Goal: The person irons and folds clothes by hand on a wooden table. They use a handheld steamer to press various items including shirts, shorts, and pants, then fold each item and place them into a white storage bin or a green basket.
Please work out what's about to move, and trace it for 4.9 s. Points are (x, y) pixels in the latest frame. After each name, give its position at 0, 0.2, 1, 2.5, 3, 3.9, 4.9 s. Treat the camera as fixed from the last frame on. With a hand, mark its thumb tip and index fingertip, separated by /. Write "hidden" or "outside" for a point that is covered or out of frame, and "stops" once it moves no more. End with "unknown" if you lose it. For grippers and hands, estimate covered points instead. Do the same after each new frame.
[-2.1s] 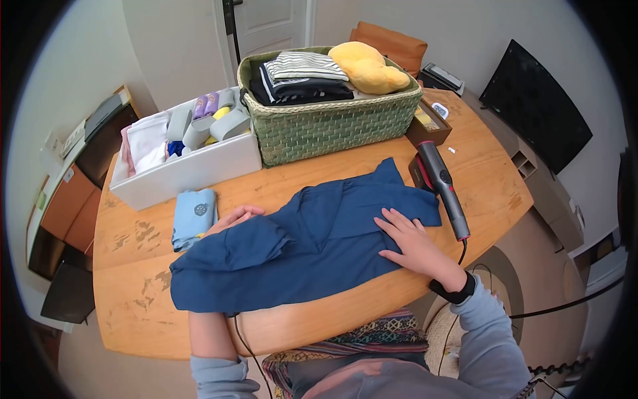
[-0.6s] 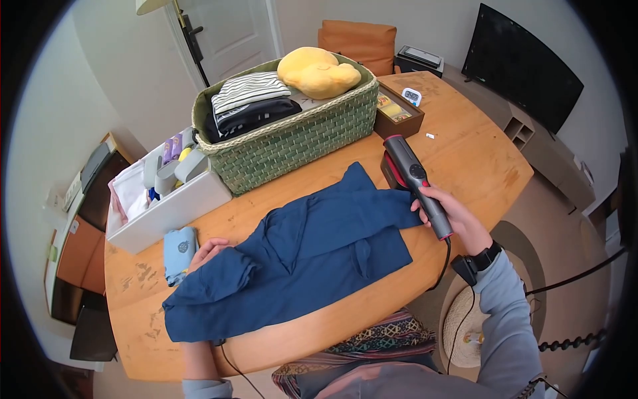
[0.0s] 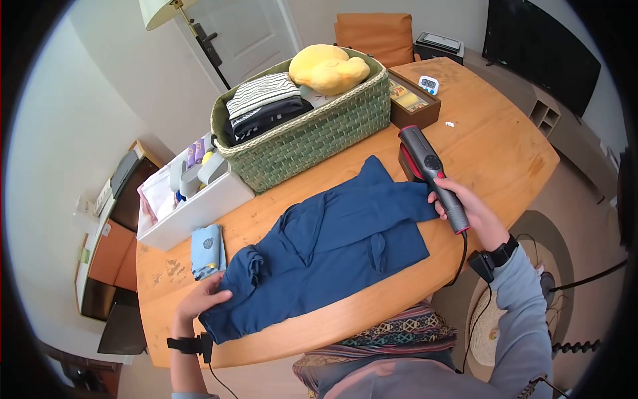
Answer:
dark blue garment: (314, 254) (321, 251) (328, 252) stops
gray and pink handheld steamer: (432, 172) (432, 171) (432, 171) (432, 173) (429, 177) (357, 235) (382, 227)
left hand: (228, 289)/(233, 278) (230, 301)/(233, 284) (282, 292)/(281, 261) (319, 287)/(312, 251) stops
right hand: (439, 178)/(432, 180) (439, 178)/(431, 179) (439, 178)/(431, 179) (431, 190)/(434, 175) (431, 204)/(435, 171) (379, 274)/(370, 226) (400, 265)/(394, 221)

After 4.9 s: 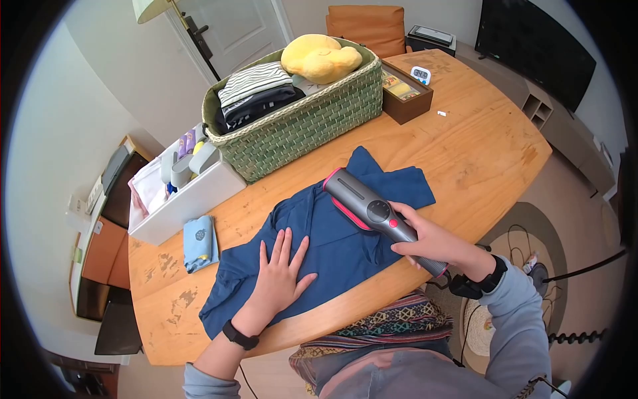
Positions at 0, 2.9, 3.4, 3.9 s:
gray and pink handheld steamer: (377, 212) (391, 206) stops
right hand: (396, 250)/(388, 207) (406, 240)/(400, 203) stops

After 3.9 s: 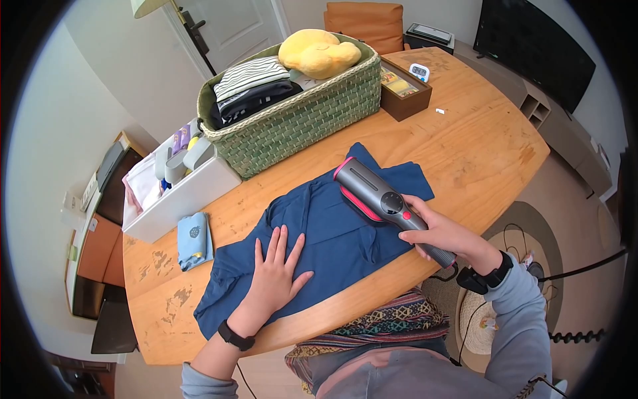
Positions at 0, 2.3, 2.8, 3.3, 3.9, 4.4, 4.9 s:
gray and pink handheld steamer: (390, 203) (372, 231) (393, 206) (394, 205) (393, 204) (404, 194) (433, 183)
right hand: (402, 239)/(397, 199) (396, 270)/(383, 218) (410, 249)/(403, 198) (409, 246)/(403, 198) (408, 243)/(401, 196) (416, 232)/(412, 193) (439, 219)/(442, 178)

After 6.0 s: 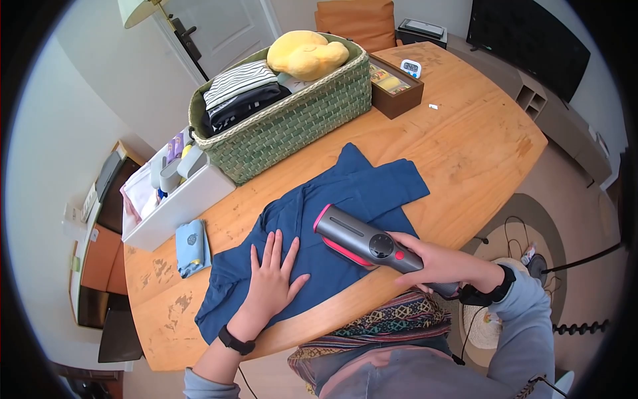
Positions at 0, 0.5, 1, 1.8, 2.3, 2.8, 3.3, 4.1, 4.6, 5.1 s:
dark blue garment: (311, 246) (311, 246) (308, 247) (316, 250) (317, 246) (316, 250) (314, 259) (290, 288) stops
gray and pink handheld steamer: (378, 245) (427, 201) (438, 207) (447, 204) (453, 202) (451, 203) (452, 207) (372, 246) (317, 272) (332, 264)
right hand: (400, 286)/(384, 239) (440, 254)/(434, 197) (452, 262)/(446, 201) (459, 259)/(455, 198) (463, 253)/(460, 196) (461, 255)/(459, 196) (463, 260)/(461, 201) (394, 290)/(381, 234) (343, 307)/(329, 256) (356, 301)/(341, 250)

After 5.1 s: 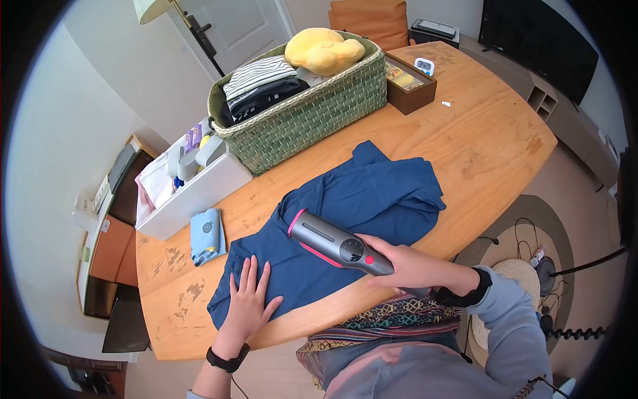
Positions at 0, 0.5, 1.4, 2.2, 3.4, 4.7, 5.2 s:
dark blue garment: (309, 264) (309, 264) (309, 264) (309, 264) (309, 264) (348, 211) (395, 192)
gray and pink handheld steamer: (348, 249) (369, 238) (348, 260) (405, 221) (496, 152) stops
right hand: (371, 286)/(358, 237) (388, 275)/(377, 226) (373, 294)/(357, 247) (421, 261)/(414, 213) (497, 170)/(498, 155) (416, 218)/(420, 202) (447, 205)/(444, 191)

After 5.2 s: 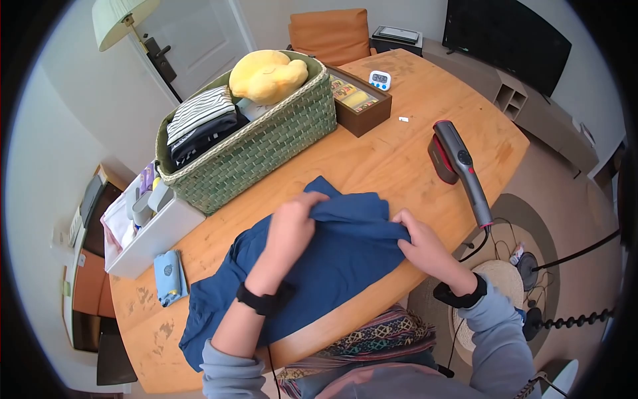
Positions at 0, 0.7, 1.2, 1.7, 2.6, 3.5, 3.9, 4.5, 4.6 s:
dark blue garment: (314, 264) (298, 265) (310, 261) (313, 262) (311, 262) (302, 249) (298, 245) (315, 232) (314, 231)
left hand: (305, 215)/(324, 198) (260, 185)/(269, 182) (235, 198)/(250, 192) (251, 211)/(256, 200) (293, 229)/(286, 213) (342, 275)/(336, 254) (340, 268)/(343, 243) (340, 281)/(343, 245) (340, 282)/(343, 244)
right hand: (401, 239)/(397, 225) (396, 247)/(381, 229) (434, 210)/(437, 198) (388, 206)/(389, 185) (369, 207)/(369, 173) (364, 230)/(367, 213) (368, 221)/(377, 213) (390, 203)/(391, 207) (391, 217)/(391, 204)

